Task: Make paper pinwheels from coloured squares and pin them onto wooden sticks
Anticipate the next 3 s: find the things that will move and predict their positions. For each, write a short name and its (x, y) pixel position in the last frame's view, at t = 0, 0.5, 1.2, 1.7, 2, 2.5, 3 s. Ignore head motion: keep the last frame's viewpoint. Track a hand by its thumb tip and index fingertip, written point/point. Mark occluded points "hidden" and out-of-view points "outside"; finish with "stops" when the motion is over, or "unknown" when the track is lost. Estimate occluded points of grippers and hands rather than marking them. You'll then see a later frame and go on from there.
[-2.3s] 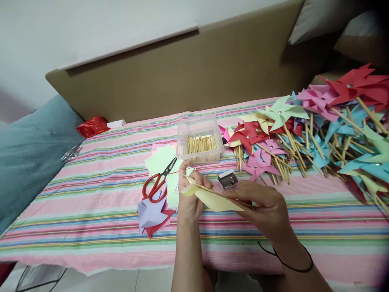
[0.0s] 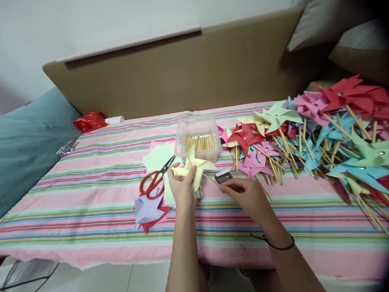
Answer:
yellow paper pinwheel on a wooden stick: (194, 166) (195, 167) (199, 162) (199, 160) (198, 162) (200, 161) (207, 157)
left hand: (197, 164)/(180, 165) (197, 165)/(180, 167) (200, 166)/(193, 164) (199, 168)/(188, 165) (205, 169)/(195, 164) (204, 169)/(192, 164) (201, 165)/(192, 160)
right hand: (221, 186)/(220, 190) (222, 191)/(220, 193) (228, 186)/(227, 187) (231, 182)/(229, 182) (226, 187)/(225, 186) (226, 187)/(227, 193) (230, 186)/(231, 192)

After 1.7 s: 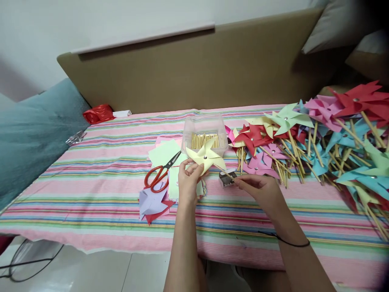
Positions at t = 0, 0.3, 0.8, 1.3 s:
yellow paper pinwheel on a wooden stick: (205, 157) (204, 159) (205, 158) (213, 154)
right hand: (236, 180)/(233, 181) (230, 185)/(229, 184) (231, 186)/(230, 191) (235, 184)/(235, 190)

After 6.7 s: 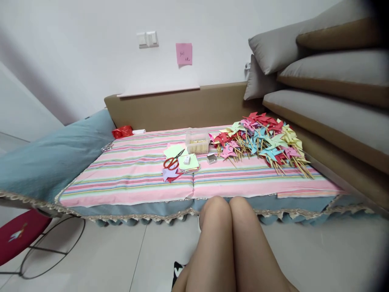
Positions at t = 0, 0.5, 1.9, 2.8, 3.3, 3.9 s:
light green paper square with diagonal cuts: (189, 162) (189, 162) (189, 162) (188, 160) (200, 150) (221, 174)
small white box: (187, 160) (187, 160) (188, 160) (177, 157) (182, 161) (188, 160)

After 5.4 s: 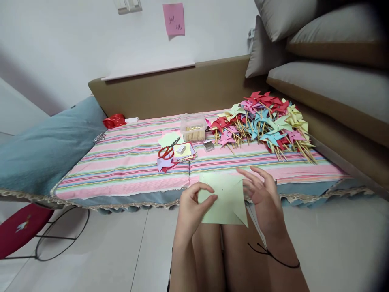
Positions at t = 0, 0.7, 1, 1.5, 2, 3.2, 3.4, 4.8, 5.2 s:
light green paper square with diagonal cuts: (222, 198) (224, 200) (224, 201) (223, 205) (209, 194) (195, 193) (201, 185) (208, 189) (207, 188)
left hand: (216, 196)/(213, 194) (216, 196)/(216, 191) (217, 197)/(214, 187) (216, 200)/(211, 188) (208, 196)/(205, 185) (190, 183)/(180, 177) (184, 179)/(177, 178) (201, 183)/(202, 184) (200, 180)/(201, 177)
right hand: (252, 180)/(248, 169) (226, 188)/(240, 169) (229, 186)/(238, 170) (228, 189)/(229, 171) (215, 183)/(229, 166) (199, 182)/(211, 163) (205, 176)/(218, 161) (222, 180)/(222, 176) (221, 184)/(218, 185)

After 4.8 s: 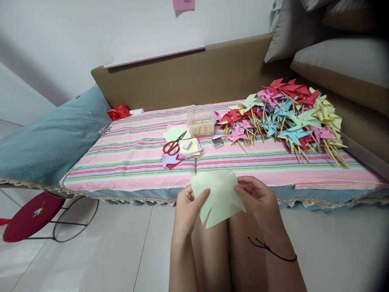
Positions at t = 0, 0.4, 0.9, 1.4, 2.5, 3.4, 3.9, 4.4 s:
light green paper square with diagonal cuts: (218, 195) (217, 195) (216, 193) (219, 189) (220, 200) stops
left hand: (211, 189)/(211, 188) (210, 185)/(210, 180) (218, 193)/(204, 181) (216, 192)/(203, 181) (206, 188)/(207, 186) (219, 196)/(207, 186) (215, 196)/(203, 185) (218, 194)/(204, 182)
right hand: (236, 185)/(235, 181) (235, 191)/(231, 193) (227, 195)/(232, 175) (225, 189)/(235, 173) (223, 195)/(232, 178) (223, 197)/(229, 175) unknown

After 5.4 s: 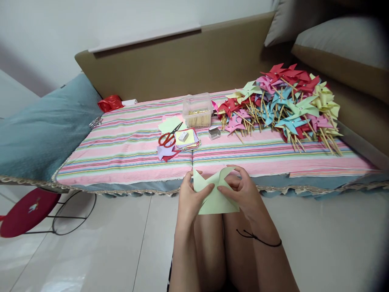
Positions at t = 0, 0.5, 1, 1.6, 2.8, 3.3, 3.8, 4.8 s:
light green paper square with diagonal cuts: (216, 191) (217, 192) (217, 203) (217, 214) (218, 191) (218, 191) (215, 189) (212, 185)
left hand: (215, 183)/(202, 174) (216, 186)/(200, 173) (212, 194)/(199, 173) (214, 210)/(212, 189) (218, 187)/(201, 175) (219, 188)/(200, 174) (212, 184)/(193, 174) (211, 179)/(193, 173)

